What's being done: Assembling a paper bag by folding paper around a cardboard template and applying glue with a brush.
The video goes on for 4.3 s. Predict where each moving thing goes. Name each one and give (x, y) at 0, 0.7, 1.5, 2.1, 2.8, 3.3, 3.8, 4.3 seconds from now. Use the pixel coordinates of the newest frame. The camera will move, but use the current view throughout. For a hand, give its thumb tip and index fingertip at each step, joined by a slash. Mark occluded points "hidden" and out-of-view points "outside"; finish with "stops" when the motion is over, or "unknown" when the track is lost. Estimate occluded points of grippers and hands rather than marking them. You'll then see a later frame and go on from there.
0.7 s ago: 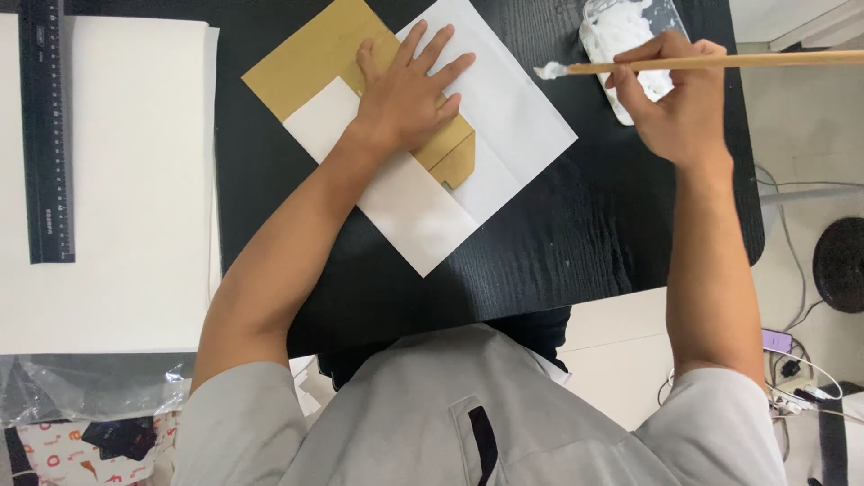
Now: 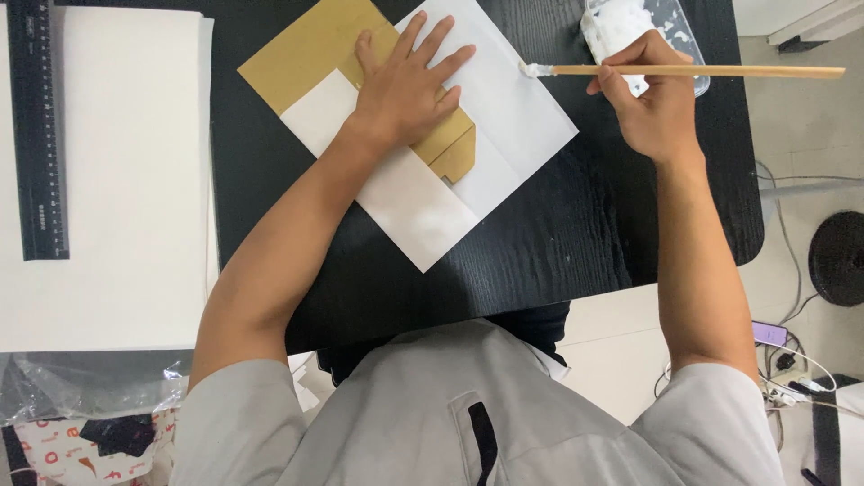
long wooden glue brush: (684, 70) (725, 103) (720, 43) (646, 39) (705, 105) (738, 132) (839, 54) (793, 39)
right hand: (601, 63)/(607, 73) (642, 106)/(643, 115) (658, 33)/(660, 46) (568, 29)/(575, 37) (616, 96)/(624, 107) (653, 124)/(661, 137) (802, 38)/(798, 48) (726, 28)/(725, 35)

